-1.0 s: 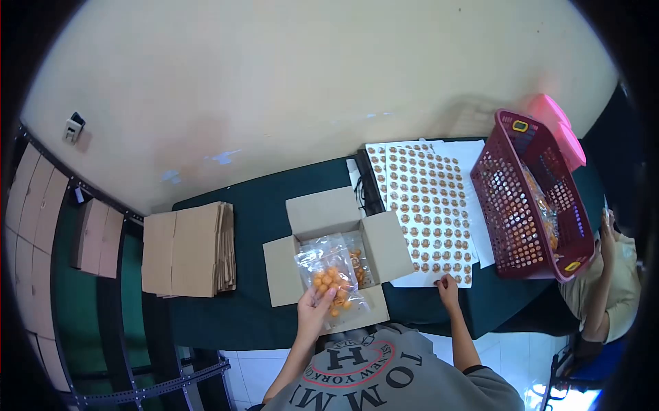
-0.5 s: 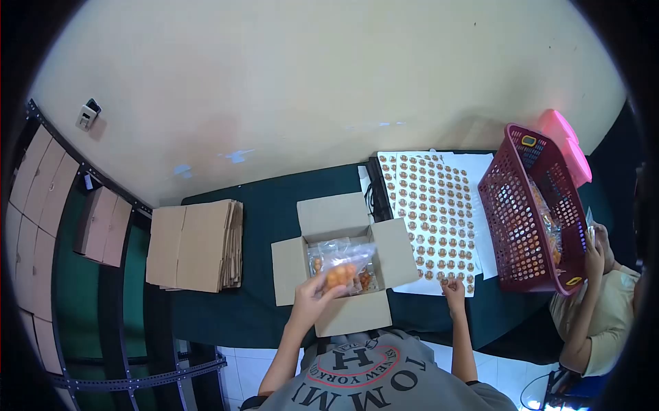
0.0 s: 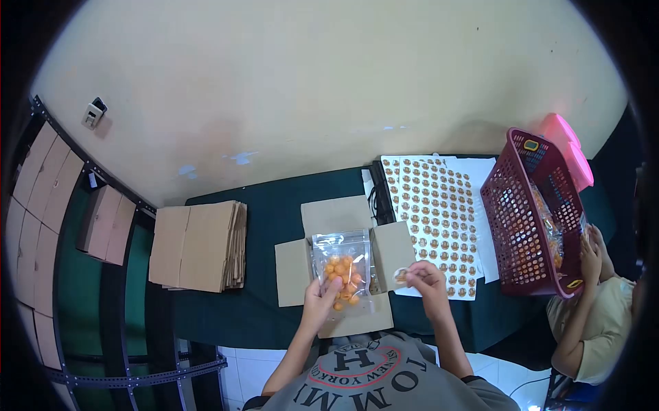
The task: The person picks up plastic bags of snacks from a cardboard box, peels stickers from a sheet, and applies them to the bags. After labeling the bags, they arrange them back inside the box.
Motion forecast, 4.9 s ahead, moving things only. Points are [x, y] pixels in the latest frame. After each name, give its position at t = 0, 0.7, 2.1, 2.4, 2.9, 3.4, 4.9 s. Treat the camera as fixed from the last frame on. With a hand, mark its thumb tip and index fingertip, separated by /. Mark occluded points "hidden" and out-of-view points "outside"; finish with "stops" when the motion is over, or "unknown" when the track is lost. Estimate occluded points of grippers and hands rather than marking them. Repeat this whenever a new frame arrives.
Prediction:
round orange and white sticker: [402, 275] [361, 290] [353, 291] [352, 291] [350, 288] [354, 287] [355, 289]
left hand: [338, 280]/[340, 270] [355, 295]/[350, 279] [350, 294]/[349, 280] [349, 294]/[347, 281] [347, 294]/[346, 284] [350, 294]/[352, 281] [350, 285]/[352, 280]
right hand: [408, 277]/[410, 272] [370, 291]/[371, 286] [359, 291]/[370, 285] [360, 289]/[370, 285] [356, 287]/[368, 283] [358, 290]/[364, 274] [362, 295]/[362, 282]

